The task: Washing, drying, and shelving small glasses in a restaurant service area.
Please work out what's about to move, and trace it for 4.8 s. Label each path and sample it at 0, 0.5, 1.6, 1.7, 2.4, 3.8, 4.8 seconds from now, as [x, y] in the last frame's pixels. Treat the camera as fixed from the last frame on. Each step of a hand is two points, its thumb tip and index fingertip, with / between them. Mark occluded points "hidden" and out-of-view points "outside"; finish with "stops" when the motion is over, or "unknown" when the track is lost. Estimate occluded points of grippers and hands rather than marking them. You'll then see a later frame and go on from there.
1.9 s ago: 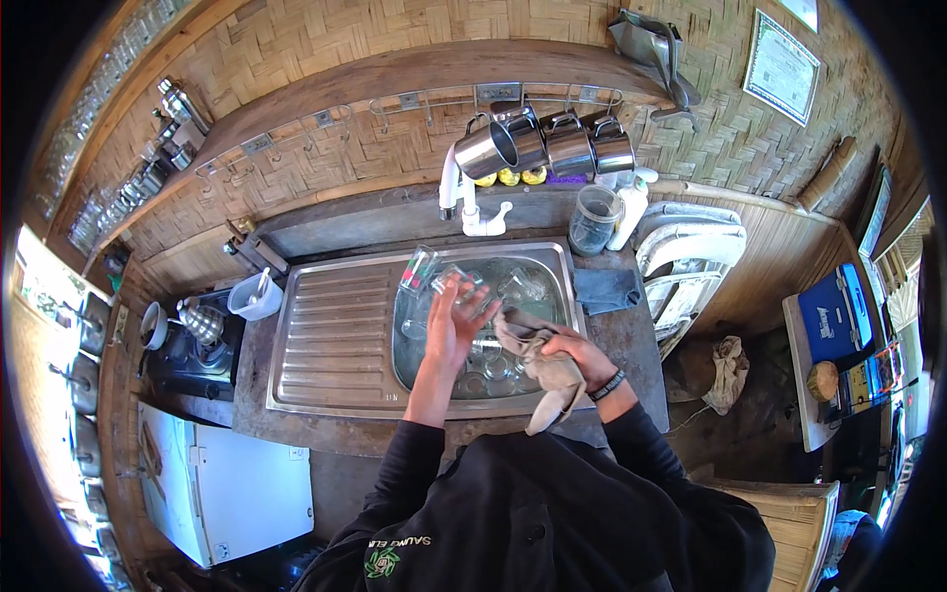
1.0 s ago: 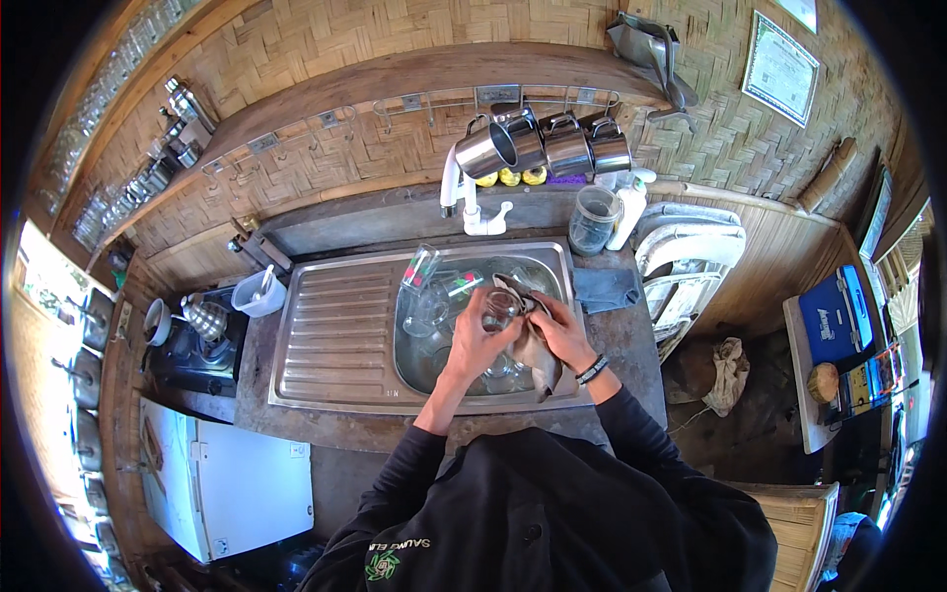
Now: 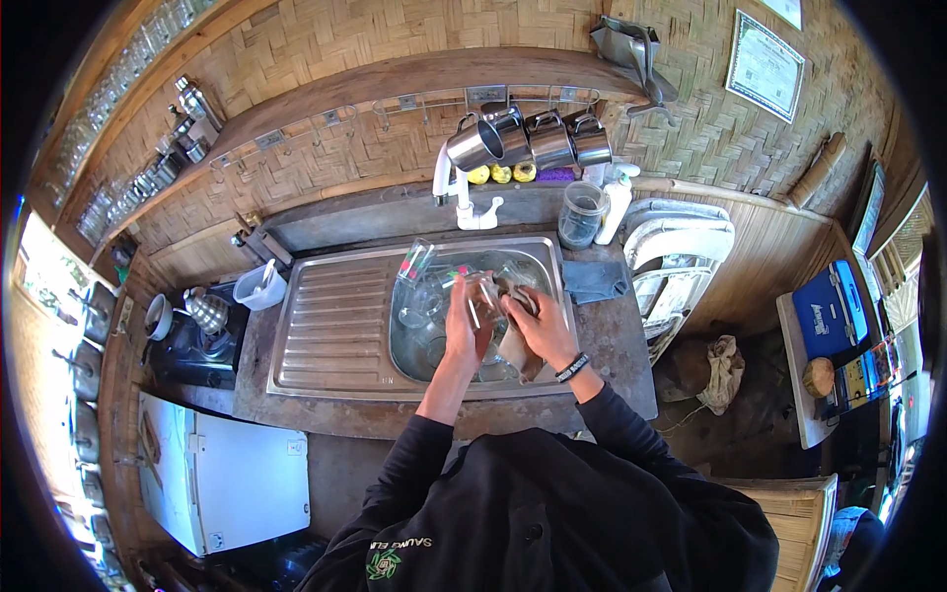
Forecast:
beige drying cloth: [515, 332] [518, 318] [518, 302] [518, 302] [532, 337] [506, 325] [519, 337]
left hand: [459, 279]/[490, 278] [443, 275]/[462, 283] [489, 292]/[505, 298] [489, 291]/[506, 297] [465, 280]/[490, 284] [456, 272]/[492, 273] [442, 282]/[482, 274]
right hand: [507, 299]/[511, 294] [516, 306]/[520, 287] [513, 286]/[515, 266] [513, 288]/[515, 266] [526, 326]/[523, 312] [504, 314]/[507, 295] [519, 316]/[522, 305]

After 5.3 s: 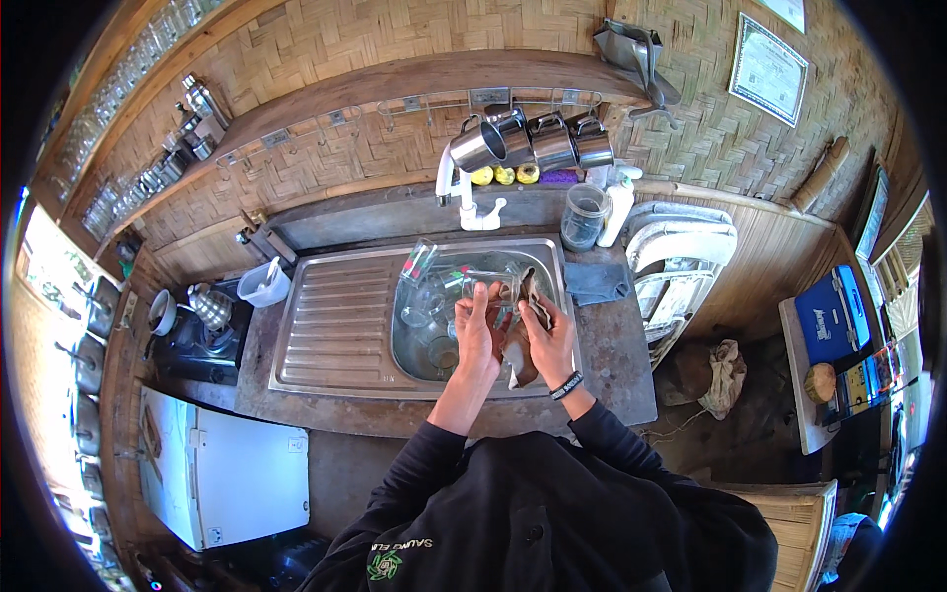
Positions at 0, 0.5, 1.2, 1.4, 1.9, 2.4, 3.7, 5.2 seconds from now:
beige drying cloth: [524, 329] [537, 351] [526, 353] [524, 356] [526, 370] [533, 365] [603, 313] [603, 313]
small clear glass: [490, 289] [479, 301] [502, 315] [500, 314] [487, 303] [481, 298] [487, 296] [544, 45]
left hand: [476, 287]/[480, 297] [498, 303]/[471, 297] [479, 294]/[502, 289] [473, 286]/[503, 282] [465, 284]/[478, 278] [482, 288]/[467, 271] [462, 279]/[481, 276] [525, 76]/[515, 41]
right hand: [522, 305]/[524, 301] [541, 302]/[533, 307] [518, 310]/[513, 307] [518, 311]/[510, 308] [518, 320]/[510, 329] [533, 322]/[519, 328] [545, 318]/[557, 280] [543, 60]/[569, 43]

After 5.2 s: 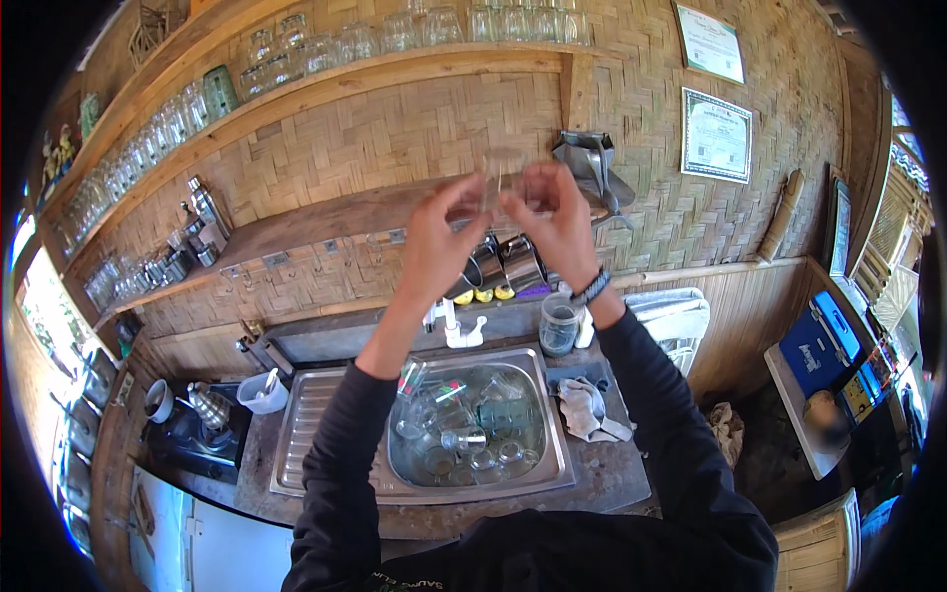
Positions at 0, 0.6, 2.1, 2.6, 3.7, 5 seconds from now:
small clear glass: [503, 185] [479, 15] [477, 24] [479, 24] hidden hidden
left hand: [489, 217]/[479, 184] [480, 29]/[465, 17] [480, 37]/[465, 30] [481, 40]/[465, 35] [441, 347]/[446, 350] [473, 485]/[459, 462]
right hand: [503, 201]/[525, 179] [482, 19]/[504, 13] [477, 28]/[497, 22] [477, 33]/[504, 21] [470, 325]/[467, 320] [495, 462]/[494, 457]

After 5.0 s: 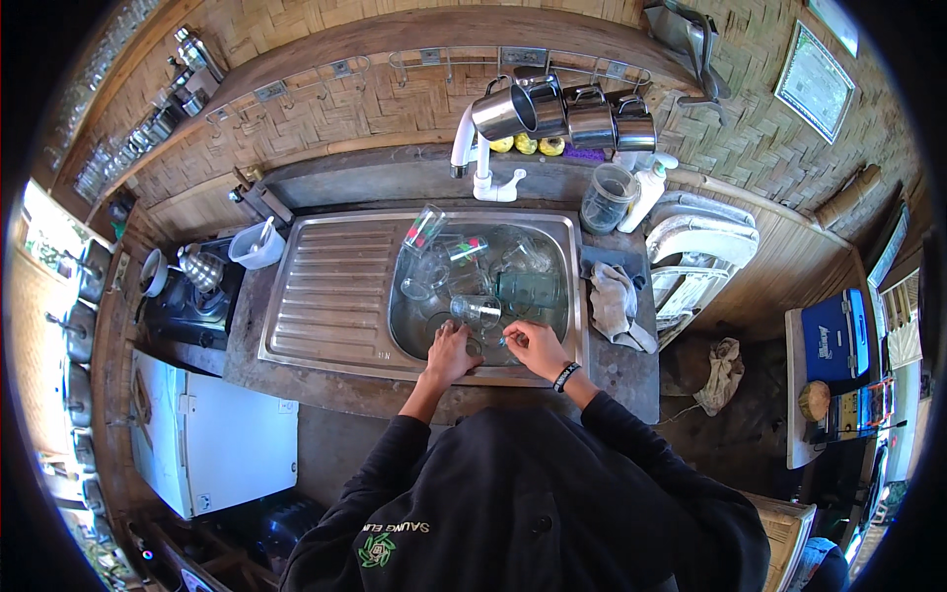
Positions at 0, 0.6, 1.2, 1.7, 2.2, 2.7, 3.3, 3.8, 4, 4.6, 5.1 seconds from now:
beige drying cloth: [616, 305] [616, 305] [616, 305] [616, 305] [616, 305] [611, 287] [554, 323] [512, 322] [518, 315] [519, 329] [525, 325]
small clear glass: [465, 346] [459, 335] [486, 306] [500, 299] [501, 295] [493, 291] [500, 296] [495, 301] [499, 297] [500, 294] [504, 284]
left hand: [478, 360]/[467, 332] [472, 345]/[456, 327] [477, 313]/[479, 304] [499, 316]/[492, 296] [503, 318]/[495, 293] [487, 295]/[497, 295] [489, 292]/[498, 287] [490, 292]/[505, 289] [489, 284]/[508, 286] [479, 278]/[510, 277] [487, 268]/[502, 272]
right hand: [508, 340]/[509, 334] [504, 336]/[504, 331] [509, 299]/[509, 280] [511, 298]/[515, 273] [511, 297]/[516, 272] [594, 289]/[607, 265] [557, 295]/[560, 279] [511, 298]/[513, 282] [519, 280]/[519, 274] [521, 284]/[518, 290] [525, 292]/[533, 291]

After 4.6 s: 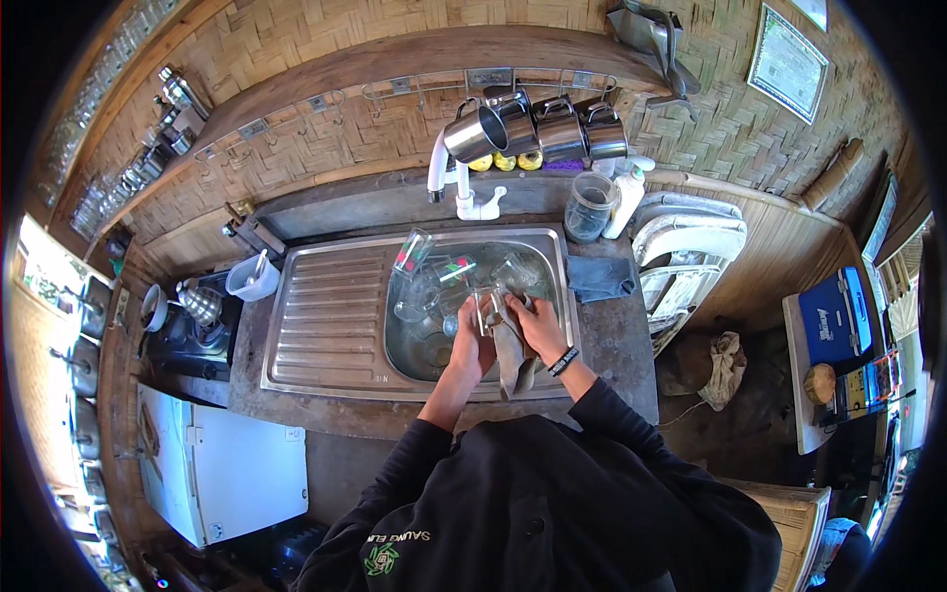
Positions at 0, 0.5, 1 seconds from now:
beige drying cloth: [509, 343] [515, 339] [501, 321]

